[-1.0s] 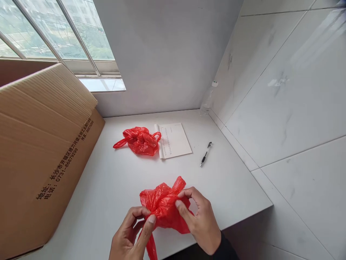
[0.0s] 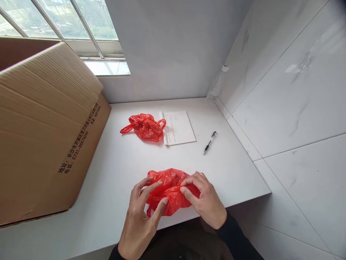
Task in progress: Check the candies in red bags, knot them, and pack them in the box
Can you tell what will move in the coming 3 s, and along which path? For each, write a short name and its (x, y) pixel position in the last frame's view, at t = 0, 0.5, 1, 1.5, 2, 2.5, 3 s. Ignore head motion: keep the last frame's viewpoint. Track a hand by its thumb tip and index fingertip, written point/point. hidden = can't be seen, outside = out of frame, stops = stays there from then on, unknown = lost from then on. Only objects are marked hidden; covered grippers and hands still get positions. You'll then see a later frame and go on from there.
red plastic bag of candies: (170, 191) (169, 196) (168, 197) (161, 195) (166, 199) (167, 204) (169, 203)
left hand: (164, 198)/(164, 185) (154, 193)/(149, 184) (147, 208)/(139, 199) (123, 209)/(120, 207) (144, 212)/(135, 214) (136, 222)/(131, 224) (134, 228)/(133, 206)
right hand: (183, 188)/(182, 189) (188, 186)/(186, 173) (193, 210)/(184, 206) (191, 204)/(183, 199) (190, 200)/(186, 184) (190, 203)/(187, 198) (202, 182)/(197, 164)

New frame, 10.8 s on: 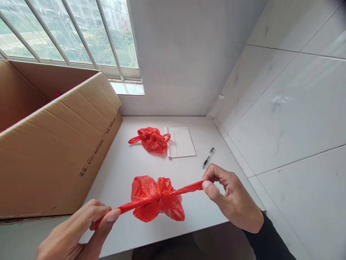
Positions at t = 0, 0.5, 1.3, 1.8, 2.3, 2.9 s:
red plastic bag of candies: (158, 199) (165, 193) (179, 202) (171, 203) stops
right hand: (204, 182)/(209, 190) (220, 169)/(225, 179) (214, 179)/(213, 182) (180, 208)/(177, 188) (178, 207)/(178, 187) (177, 206)/(176, 188)

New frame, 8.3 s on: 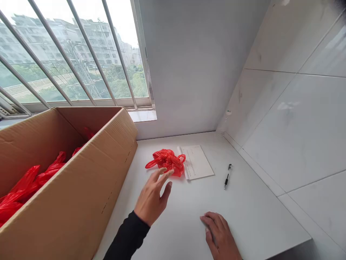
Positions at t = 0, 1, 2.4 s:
red plastic bag of candies: (169, 162) (201, 218) (218, 253)
left hand: (168, 182)/(168, 172) (197, 236)/(194, 219) outside
right hand: (210, 230)/(201, 220) (212, 222)/(206, 206) (256, 236)/(250, 228)

